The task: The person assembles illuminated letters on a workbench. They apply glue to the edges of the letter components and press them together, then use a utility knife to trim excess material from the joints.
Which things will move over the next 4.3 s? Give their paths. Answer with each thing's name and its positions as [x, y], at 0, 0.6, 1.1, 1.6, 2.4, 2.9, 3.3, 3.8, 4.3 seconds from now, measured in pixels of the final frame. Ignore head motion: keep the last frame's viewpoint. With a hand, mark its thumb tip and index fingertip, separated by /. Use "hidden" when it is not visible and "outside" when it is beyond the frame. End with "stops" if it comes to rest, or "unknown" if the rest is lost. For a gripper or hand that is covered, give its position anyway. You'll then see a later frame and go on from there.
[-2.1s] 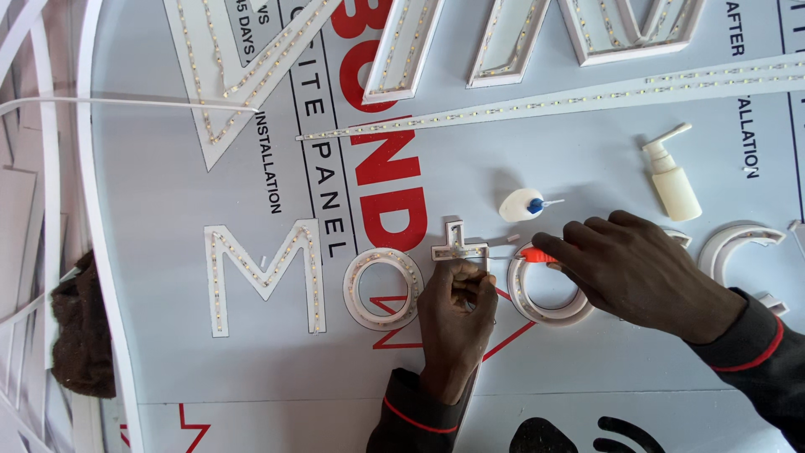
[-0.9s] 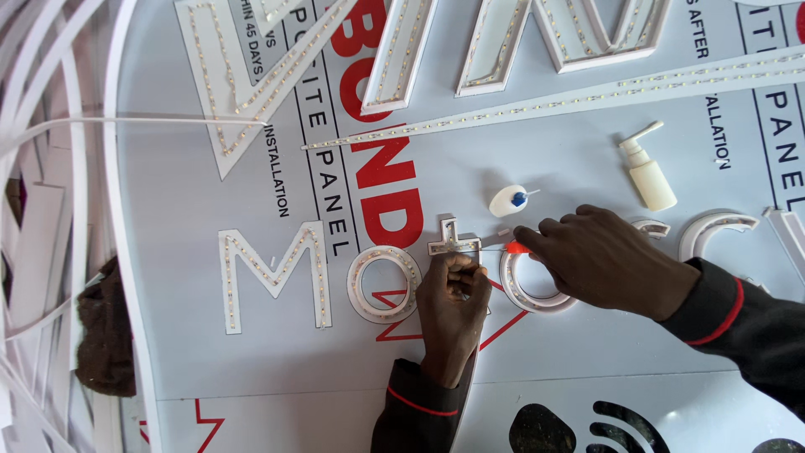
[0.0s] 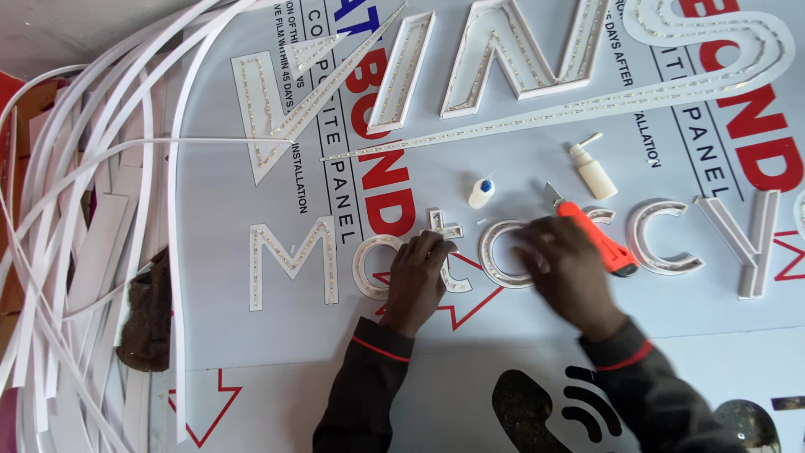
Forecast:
left hand: [437, 269]/[454, 250] [440, 255]/[449, 237] [437, 249]/[446, 236] stops
right hand: [521, 252]/[515, 236] [464, 237]/[461, 235] [471, 230]/[464, 224] [464, 237]/[459, 233] stops

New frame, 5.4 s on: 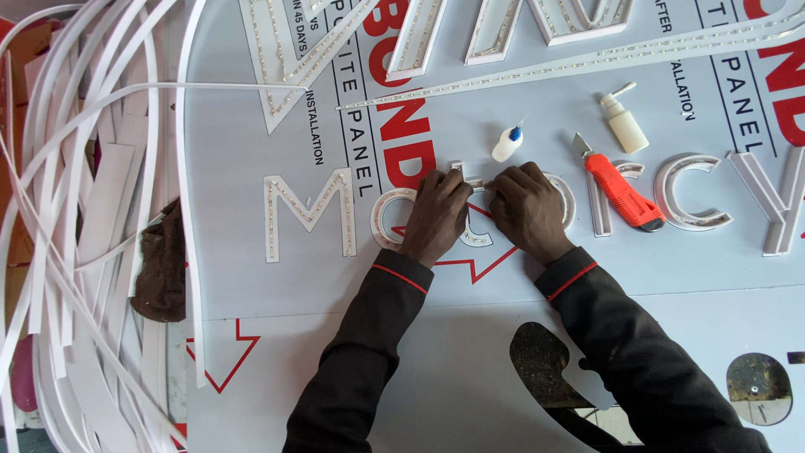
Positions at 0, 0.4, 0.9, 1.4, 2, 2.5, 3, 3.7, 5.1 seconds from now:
orange utility knife: [620, 189] [620, 189] [620, 189] [612, 188] [488, 258] [482, 253] [480, 250] [484, 251] [602, 229]
small glue bottle with blue cap: [507, 143] [507, 143] [507, 143] [507, 143] [507, 143] [507, 143] [507, 143] [507, 143] [526, 147]
right hand: [496, 192]/[490, 195] [491, 193]/[484, 191] [492, 198]/[483, 195] [609, 205]/[626, 178] [487, 259]/[484, 221] [480, 252]/[481, 215] [476, 246]/[479, 207] [482, 249]/[483, 210] [511, 146]/[518, 115]

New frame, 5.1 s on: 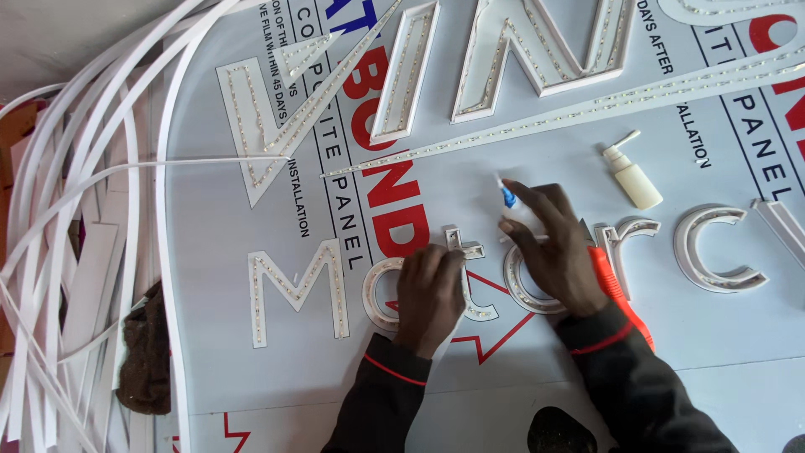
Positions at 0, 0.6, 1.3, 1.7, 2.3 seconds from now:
small glue bottle with blue cap: [521, 214] [518, 266] [508, 272] [510, 274] [520, 280]
left hand: [461, 263]/[464, 257] [423, 256]/[425, 250] [433, 257]/[431, 248] [436, 259]/[433, 247] [439, 259]/[439, 252]
right hand: [504, 217]/[508, 183] [504, 285]/[510, 265] [494, 286]/[493, 270] [498, 287]/[495, 272] [509, 292]/[505, 277]

